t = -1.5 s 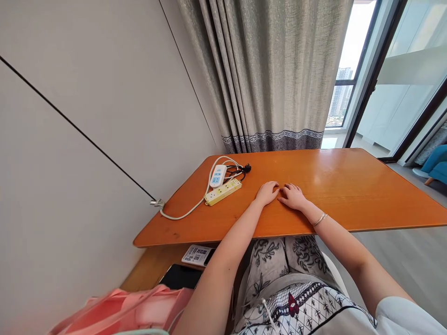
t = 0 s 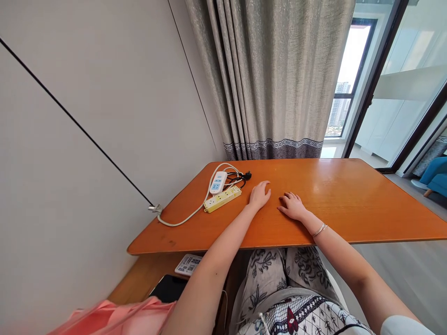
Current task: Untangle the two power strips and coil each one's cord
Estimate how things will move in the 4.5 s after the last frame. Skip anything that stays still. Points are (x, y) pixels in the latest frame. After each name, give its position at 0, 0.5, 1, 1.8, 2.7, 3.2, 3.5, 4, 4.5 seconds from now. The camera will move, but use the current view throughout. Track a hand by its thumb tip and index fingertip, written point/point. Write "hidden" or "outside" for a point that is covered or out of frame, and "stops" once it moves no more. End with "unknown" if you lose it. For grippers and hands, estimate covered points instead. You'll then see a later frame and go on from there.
yellow power strip with black cord: (223, 198) (223, 198) (231, 198) (261, 212) stops
white power strip with white cord: (219, 181) (220, 178) (228, 180) (272, 188) (279, 195) (278, 193) (278, 194) stops
left hand: (269, 190)/(271, 183) (225, 180)/(212, 172) (234, 185)/(227, 181) (272, 194)/(270, 181) (289, 178)/(294, 170) (281, 176)/(279, 176) (274, 168)/(272, 169) (278, 168)/(274, 174) (271, 171)/(268, 173)
right hand: (278, 207)/(280, 198) (277, 208)/(279, 198) (278, 208)/(279, 199) (297, 199)/(298, 196) (301, 181)/(294, 177) (301, 179)/(300, 183) (305, 175)/(305, 181) (300, 180)/(297, 183) (304, 178)/(304, 184)

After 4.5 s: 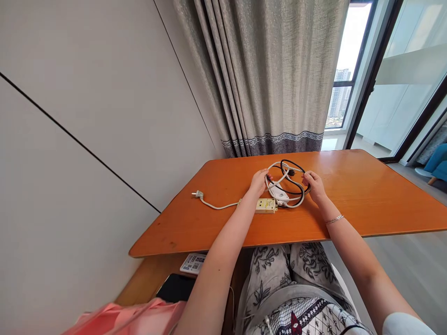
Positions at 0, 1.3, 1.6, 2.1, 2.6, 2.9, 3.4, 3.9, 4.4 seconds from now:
yellow power strip with black cord: (259, 206) (255, 205) (254, 206) (256, 206) (251, 205) (244, 199) (260, 195) stops
white power strip with white cord: (278, 194) (278, 191) (275, 180) (261, 185) (262, 187) (261, 188) stops
left hand: (270, 167)/(266, 169) (301, 203)/(304, 186) (276, 174)/(280, 169) (242, 170)/(240, 167) (291, 209)/(290, 201) (276, 179)/(277, 180) (234, 148)/(240, 161) (236, 153)/(240, 164) (237, 154)/(240, 166)
right hand: (304, 172)/(303, 179) (307, 174)/(305, 162) (314, 170)/(316, 164) (316, 172)/(317, 169) (305, 176)/(308, 168) (315, 176)/(315, 169) (314, 174)/(314, 169) (302, 181)/(297, 179) (274, 225)/(273, 220)

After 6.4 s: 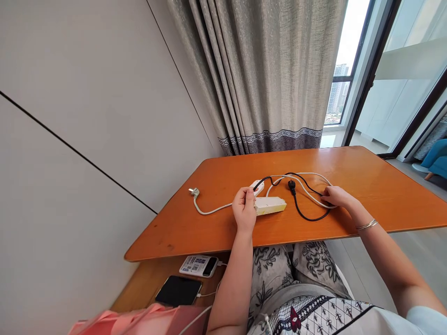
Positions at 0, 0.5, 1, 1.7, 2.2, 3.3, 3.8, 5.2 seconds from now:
yellow power strip with black cord: (269, 206) (275, 204) (279, 206) (279, 206) (280, 205) (282, 205) (283, 203) (251, 200)
white power strip with white cord: (256, 188) (249, 191) (250, 193) (250, 193) (250, 193) (250, 192) (248, 192) (248, 175)
left hand: (250, 188)/(254, 194) (250, 195)/(252, 204) unknown
right hand: (322, 198)/(325, 200) (320, 181)/(319, 173) (330, 147)/(329, 139) (297, 115)/(298, 119) (302, 110)/(311, 106) (307, 194)/(306, 178) (293, 155)/(287, 151) (345, 145)/(348, 152)

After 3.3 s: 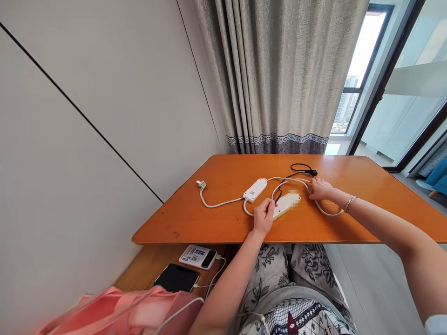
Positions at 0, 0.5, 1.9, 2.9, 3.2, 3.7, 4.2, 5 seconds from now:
yellow power strip with black cord: (285, 205) (286, 203) (256, 197) (267, 164) (275, 164) (280, 163) (279, 168) (273, 178)
white power strip with white cord: (255, 190) (253, 190) (257, 173) stops
left hand: (275, 201)/(276, 208) (277, 203)/(279, 210) (228, 148)/(235, 154) (254, 120)/(259, 130) (267, 125)/(269, 136) (292, 139)/(291, 150) (290, 141)/(289, 155) (264, 136)/(265, 141)
right hand: (309, 198)/(309, 183) (299, 159)/(293, 155) (350, 154)/(353, 160) (300, 147)/(295, 149) (288, 158)/(285, 158) (286, 154)/(289, 151) (294, 149)/(292, 144) (290, 159)/(286, 153)

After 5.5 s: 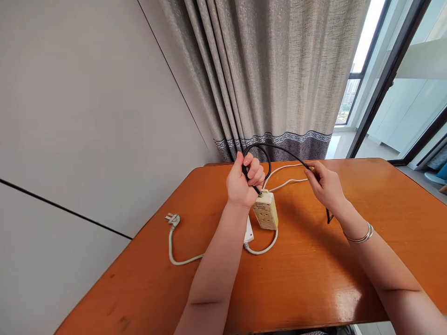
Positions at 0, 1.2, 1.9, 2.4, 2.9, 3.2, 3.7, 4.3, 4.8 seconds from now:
yellow power strip with black cord: (265, 210) (275, 221) (274, 220) (277, 223) (288, 244) (282, 216) (275, 207) (272, 222) (283, 236)
left hand: (239, 151)/(244, 166) (298, 184)/(289, 191) (291, 172)/(294, 196) (300, 184)/(290, 200) (265, 157)/(267, 183) (250, 151)/(257, 178) (241, 153)/(253, 176) (282, 174)/(290, 183) (313, 226)/(309, 212)
right hand: (306, 170)/(303, 167) (289, 219)/(282, 202) (306, 185)/(300, 173) (304, 179)/(304, 180) (296, 177)/(287, 176) (287, 202)/(280, 192) (302, 196)/(285, 180) (299, 216)/(283, 221) (302, 217)/(299, 172)

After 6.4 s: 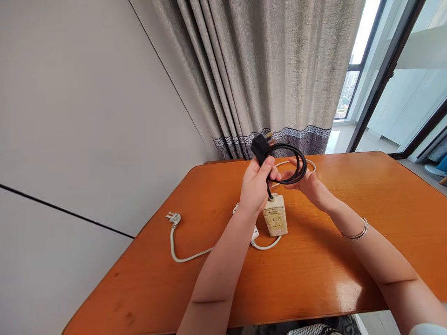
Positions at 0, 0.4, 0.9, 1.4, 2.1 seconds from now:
yellow power strip with black cord: (275, 215) (272, 214) (295, 182) (306, 173) (299, 174)
left hand: (277, 155)/(269, 163) (261, 148)/(257, 156) (269, 155)/(266, 157) (294, 169)/(294, 167) (292, 168)/(292, 169)
right hand: (305, 171)/(284, 163) (280, 234)/(266, 210) (307, 185)/(299, 174) (313, 159)/(320, 137) (298, 167)/(299, 164)

